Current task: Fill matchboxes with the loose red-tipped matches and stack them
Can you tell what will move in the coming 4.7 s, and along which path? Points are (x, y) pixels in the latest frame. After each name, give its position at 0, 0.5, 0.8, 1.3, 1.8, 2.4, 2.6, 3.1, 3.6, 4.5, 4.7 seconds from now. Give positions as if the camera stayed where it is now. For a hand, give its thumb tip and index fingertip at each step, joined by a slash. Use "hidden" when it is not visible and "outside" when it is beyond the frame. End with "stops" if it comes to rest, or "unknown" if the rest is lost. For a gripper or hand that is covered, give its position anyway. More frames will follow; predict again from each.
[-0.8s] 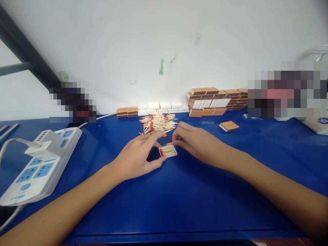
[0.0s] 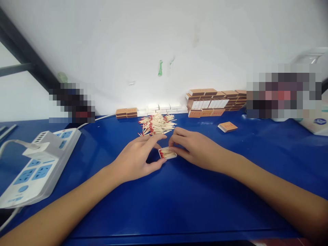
white matchbox tray: (168, 153) (167, 154) (169, 156) (172, 159) (169, 153) (168, 152) (165, 149) (168, 154) (168, 154) (165, 150) (166, 151)
red-tipped match: hidden hidden hidden (168, 131) (171, 137) (174, 139) (173, 139) (168, 151) hidden hidden hidden
red-tipped match: hidden hidden hidden hidden hidden hidden hidden hidden hidden (170, 138) (166, 148)
left hand: (163, 159)/(167, 138) (163, 160)/(167, 141) (164, 162)/(170, 143) (168, 165)/(173, 146) (164, 160)/(169, 139) (163, 158)/(167, 138) (162, 155)/(166, 134) (164, 160)/(168, 138) (164, 160)/(168, 138) (162, 156)/(165, 134) (162, 155)/(165, 133)
right hand: (171, 149)/(171, 150) (168, 152)/(171, 153) (172, 139)/(175, 141) (168, 132)/(166, 133) (175, 135)/(177, 137) (179, 136)/(182, 139) (177, 136)/(180, 140) (170, 149)/(172, 150) (169, 150)/(170, 151) (175, 136)/(177, 138) (171, 145)/(173, 148)

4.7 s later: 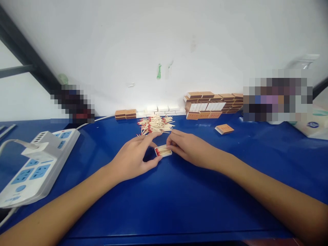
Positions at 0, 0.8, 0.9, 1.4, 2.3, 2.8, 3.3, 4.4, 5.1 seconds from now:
white matchbox tray: (163, 152) (163, 148) (164, 148) (163, 143) (157, 141) (154, 152) (151, 153) hidden hidden
orange-brown matchbox sleeve: (224, 129) (195, 134) (181, 143) (177, 142) (166, 140) (163, 153) (161, 152) (165, 142) (119, 112)
left hand: (159, 156)/(163, 134) (159, 155)/(161, 134) (158, 154)/(161, 133) (161, 150)/(155, 129) (160, 149)/(155, 133) (161, 163)/(162, 138) (157, 155)/(166, 144) (160, 152)/(160, 138) (118, 116)/(114, 110)
right hand: (168, 146)/(171, 149) (198, 142)/(196, 134) (186, 150)/(182, 142) (180, 149)/(176, 141) (172, 149)/(169, 138) (166, 163)/(158, 149) (162, 162)/(156, 142) (167, 152)/(164, 139) (170, 141)/(167, 128)

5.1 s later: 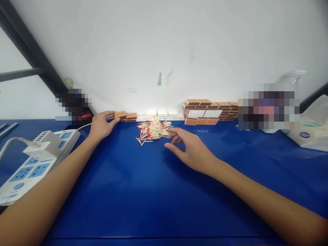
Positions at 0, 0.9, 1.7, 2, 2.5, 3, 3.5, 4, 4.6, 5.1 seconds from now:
white matchbox tray: hidden hidden hidden hidden (177, 114) (173, 112) (161, 154) (159, 156) (157, 155) (156, 152)
left hand: (119, 119)/(116, 113) (128, 111)/(117, 109) (121, 120)/(116, 111) (120, 120)/(116, 112) (142, 136)/(138, 135) (146, 141)/(140, 141) (157, 162)/(155, 155) (154, 163)/(154, 156) (153, 161)/(153, 155) (152, 158)/(151, 152)
right hand: (168, 145)/(166, 133) (172, 144)/(168, 135) (172, 144)/(168, 136) (173, 144)/(170, 141) (177, 128)/(176, 129) (176, 115)/(176, 117) (156, 132)/(158, 134) (152, 129)/(155, 129) (154, 128)/(157, 130) (158, 131)/(162, 134)

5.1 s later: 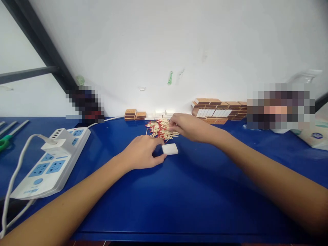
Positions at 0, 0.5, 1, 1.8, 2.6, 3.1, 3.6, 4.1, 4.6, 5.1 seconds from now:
small bunch of red-tipped matches: (169, 128) (169, 151) (170, 151) (171, 152) (172, 156) (174, 154) (174, 154) (174, 154) (174, 154) hidden
small bunch of red-tipped matches: hidden hidden hidden hidden hidden hidden hidden (171, 133) (176, 140) (172, 145)
left hand: (165, 155)/(163, 150) (164, 156)/(162, 150) (165, 157)/(163, 152) (165, 157)/(164, 152) (167, 160)/(164, 157) (166, 160)/(166, 155) (167, 160)/(166, 154) (166, 159)/(165, 153) (168, 153)/(165, 145) (173, 147)/(173, 146)
right hand: (169, 129)/(173, 132) (171, 150)/(172, 151) (175, 149)/(175, 153) (173, 152)/(171, 152) (172, 157)/(173, 160) (170, 139)/(172, 139) (168, 137)/(170, 137) (171, 137)/(173, 136) (178, 142)/(180, 142) (173, 148)/(174, 145)

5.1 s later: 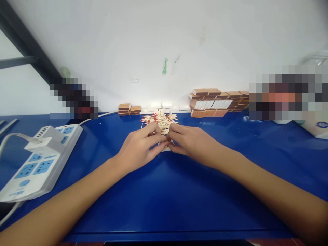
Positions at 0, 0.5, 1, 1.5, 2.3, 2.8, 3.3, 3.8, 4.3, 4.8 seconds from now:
white matchbox tray: (167, 148) (167, 148) (167, 148) (167, 148) (167, 148) (166, 146) (166, 145) (167, 146) (168, 150) (170, 154)
left hand: (166, 143)/(167, 141) (159, 131)/(161, 129) (165, 136)/(168, 133) (166, 139)/(169, 137) (167, 140)/(169, 134) (172, 145)/(172, 140) (167, 152)/(163, 143) (166, 152)/(162, 145) (168, 154)/(163, 148) (169, 161)/(162, 152)
right hand: (167, 144)/(169, 141) (165, 146)/(168, 142) (169, 144)/(171, 143) (169, 146)/(171, 145) (171, 142)/(173, 145) (173, 136)/(174, 139) (171, 145)/(175, 149) (174, 141)/(181, 145) (169, 148)/(173, 150) (167, 135)/(168, 134)

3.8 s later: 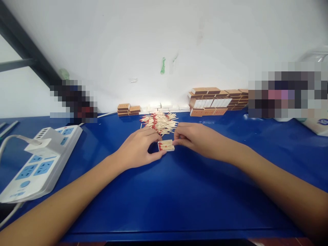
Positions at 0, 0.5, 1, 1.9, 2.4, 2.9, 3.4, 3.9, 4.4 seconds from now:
white matchbox tray: (166, 146) (168, 149) (170, 154) (166, 149) (166, 149) (166, 148) (169, 149) (166, 149) (166, 150)
small bunch of red-tipped matches: hidden hidden (165, 131) (168, 132) (165, 147) (166, 147) (168, 147) (165, 149) (165, 149)
left hand: (166, 151)/(162, 145) (168, 154)/(163, 148) (168, 161)/(162, 152) (165, 157)/(159, 149) stops
right hand: (173, 141)/(181, 144) (169, 148)/(172, 150) (167, 134)/(167, 133) (169, 133)/(171, 135) (170, 146)/(171, 149) (170, 144)/(171, 147) (174, 142)/(178, 146) (168, 149)/(170, 151) (166, 149)/(171, 151)

